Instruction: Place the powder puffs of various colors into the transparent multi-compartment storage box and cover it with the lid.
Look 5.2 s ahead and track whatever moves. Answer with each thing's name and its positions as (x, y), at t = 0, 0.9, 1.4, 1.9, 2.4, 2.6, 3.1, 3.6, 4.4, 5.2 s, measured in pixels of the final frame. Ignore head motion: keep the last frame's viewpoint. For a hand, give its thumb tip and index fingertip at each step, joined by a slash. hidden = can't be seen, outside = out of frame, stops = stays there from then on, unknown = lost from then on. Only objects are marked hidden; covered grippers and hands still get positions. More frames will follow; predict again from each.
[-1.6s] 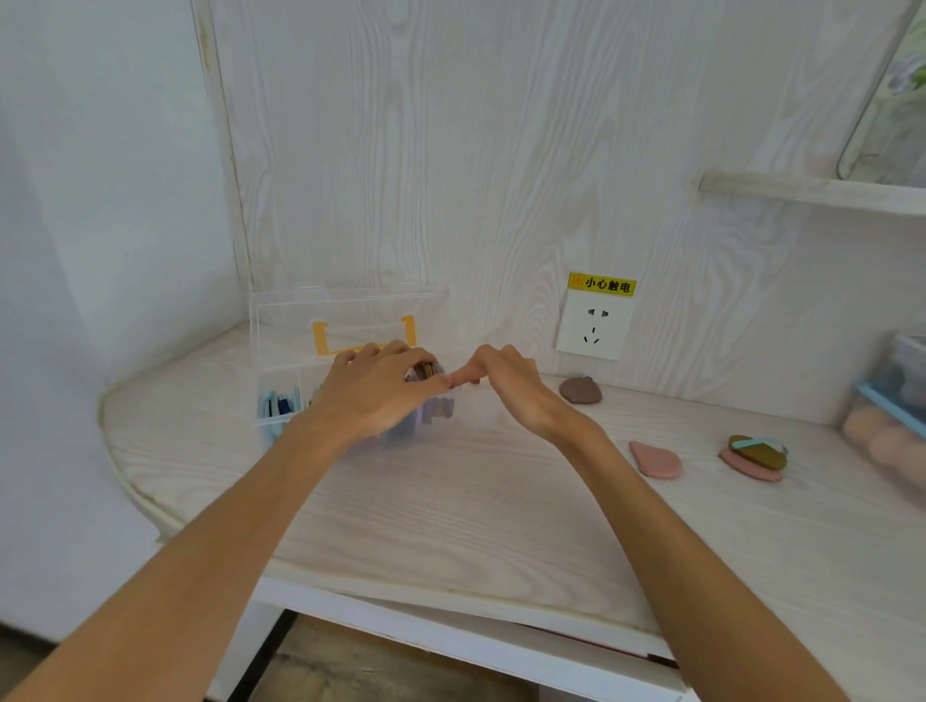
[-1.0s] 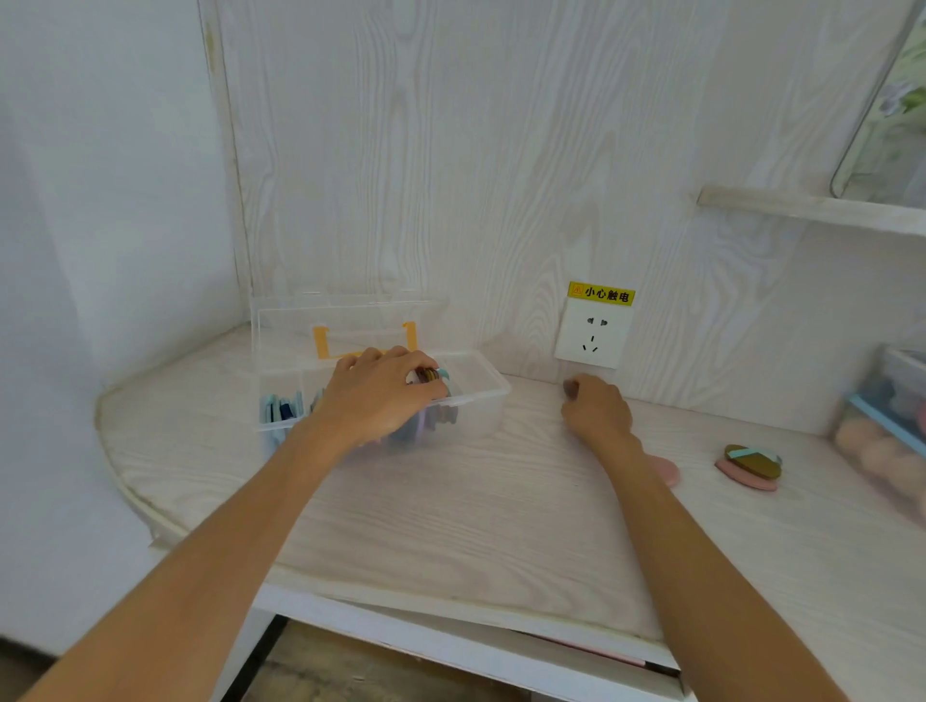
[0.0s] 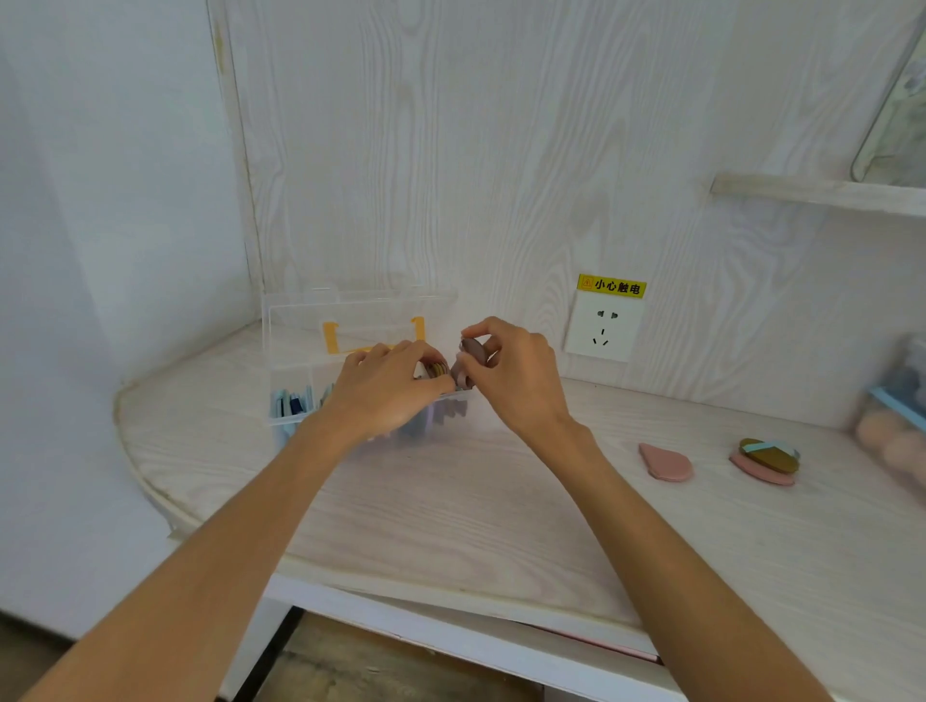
brown powder puff: (472, 360) (468, 344) (459, 353) (456, 357) (460, 349) (463, 368) (460, 381) (462, 379) hidden (466, 388)
left hand: (456, 369)/(445, 362) (453, 370)/(444, 358) (455, 372)/(444, 360) (456, 368)/(442, 359) (453, 372)/(438, 359) (453, 370)/(440, 359) (452, 369)/(443, 358) (428, 365)/(457, 345) (426, 367)/(457, 364) (428, 376)/(463, 369)
right hand: (466, 347)/(462, 333) (479, 328)/(472, 322) (469, 336)/(460, 342) (456, 364)/(446, 348) (466, 343)/(465, 310) (462, 359)/(453, 345) (452, 357)/(455, 354) (482, 359)/(455, 360) (480, 365)/(456, 380) (630, 443)/(614, 431)

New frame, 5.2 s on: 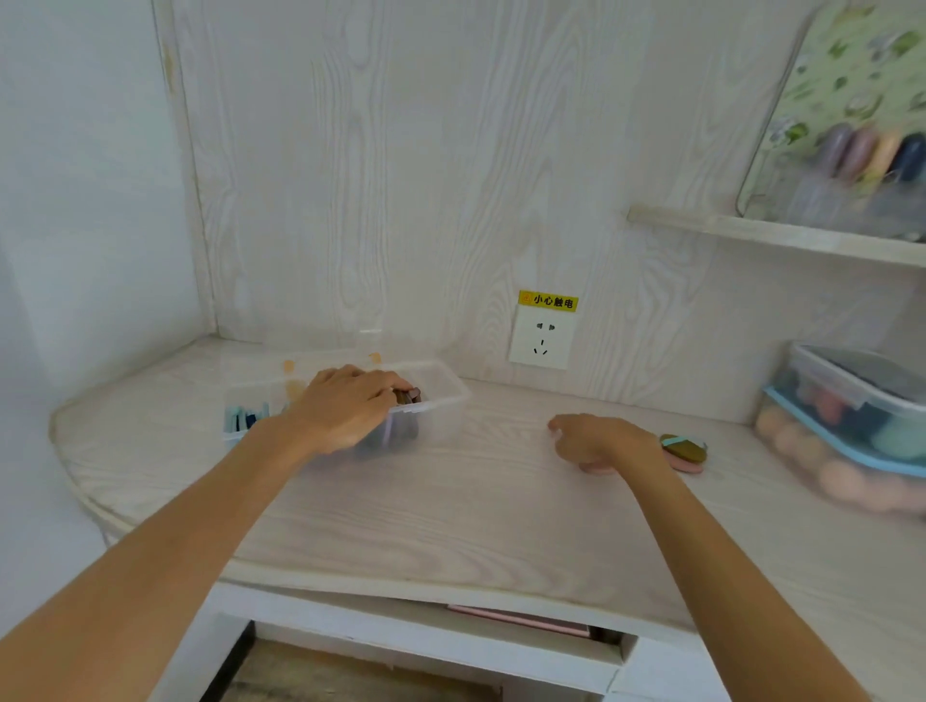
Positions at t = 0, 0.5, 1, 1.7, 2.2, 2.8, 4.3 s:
pink teardrop powder puff: (590, 460) (492, 355) (442, 388) (440, 408) (443, 415) (443, 415) hidden
olive and pink powder puff stack: (681, 453) (681, 453) (681, 453) (681, 453) (683, 464) (498, 405) (440, 392)
left hand: (380, 385)/(414, 378) (388, 384)/(423, 393) (383, 371)/(413, 362) (422, 376)/(435, 387) (424, 390)/(449, 414) (434, 387)/(441, 408) (428, 382)/(441, 372)
right hand: (567, 442)/(555, 433) (483, 340)/(483, 323) (425, 368)/(431, 334) (471, 362)/(457, 348) (665, 459)/(669, 469) (486, 419)/(474, 391) (453, 389)/(464, 401)

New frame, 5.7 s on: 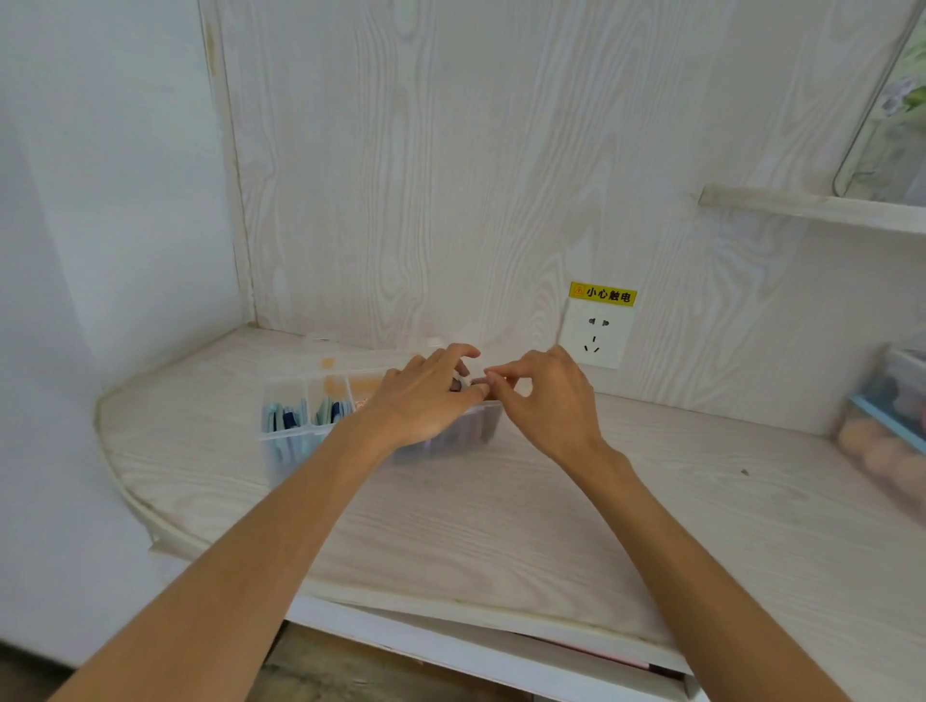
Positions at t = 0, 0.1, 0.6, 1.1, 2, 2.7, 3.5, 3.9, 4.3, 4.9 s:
clear compartment storage box with orange handle: (385, 420) (385, 420) (385, 420) (385, 420) (397, 421) (399, 425) (399, 440) stops
left hand: (488, 379)/(479, 350) (476, 372)/(480, 359) (473, 368)/(491, 362) (384, 313)/(413, 298) (276, 365)/(296, 381) (322, 299)/(309, 266) (347, 462)/(352, 403) (344, 461)/(350, 407) (354, 455)/(355, 411) (284, 398)/(278, 420)
right hand: (492, 366)/(482, 366) (494, 366)/(478, 376) (524, 367)/(490, 377) (525, 351)/(496, 346) (508, 344)/(496, 356) (486, 311)/(497, 266) (478, 467)/(468, 395) (478, 456)/(467, 394) (470, 429)/(462, 397) (507, 406)/(484, 424)

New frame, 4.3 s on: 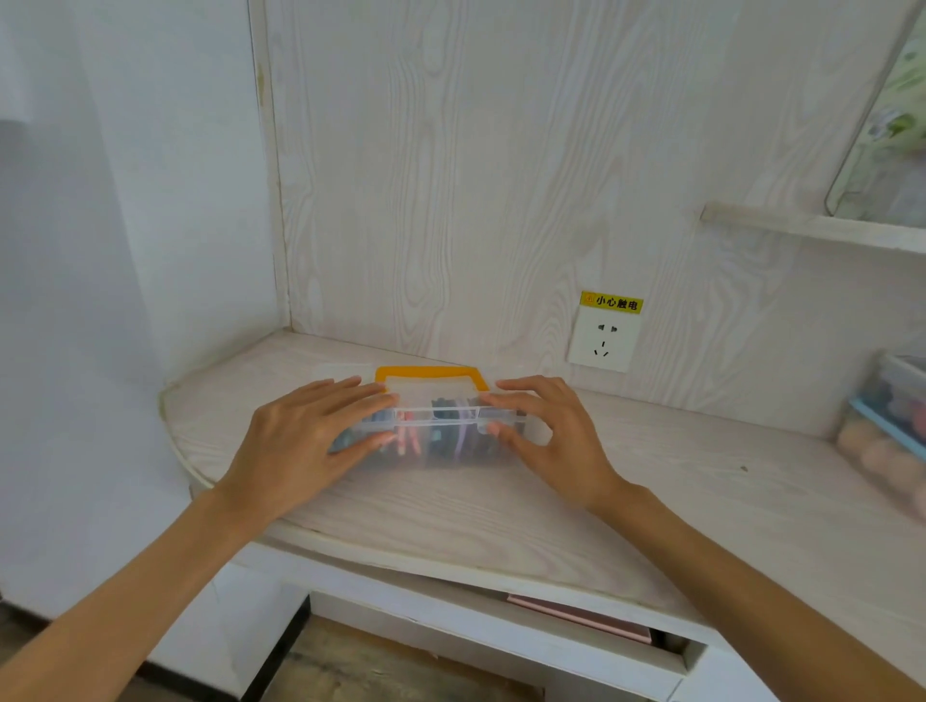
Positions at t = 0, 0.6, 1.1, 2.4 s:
clear compartment storage box with orange handle: (430, 428) (422, 428) (585, 349) (749, 416)
left hand: (390, 441)/(388, 404) (327, 392)/(319, 413) (530, 325)/(513, 326) (689, 387)/(664, 393)
right hand: (490, 421)/(482, 393) (523, 402)/(502, 418) (710, 336)/(689, 356) (839, 417)/(826, 423)

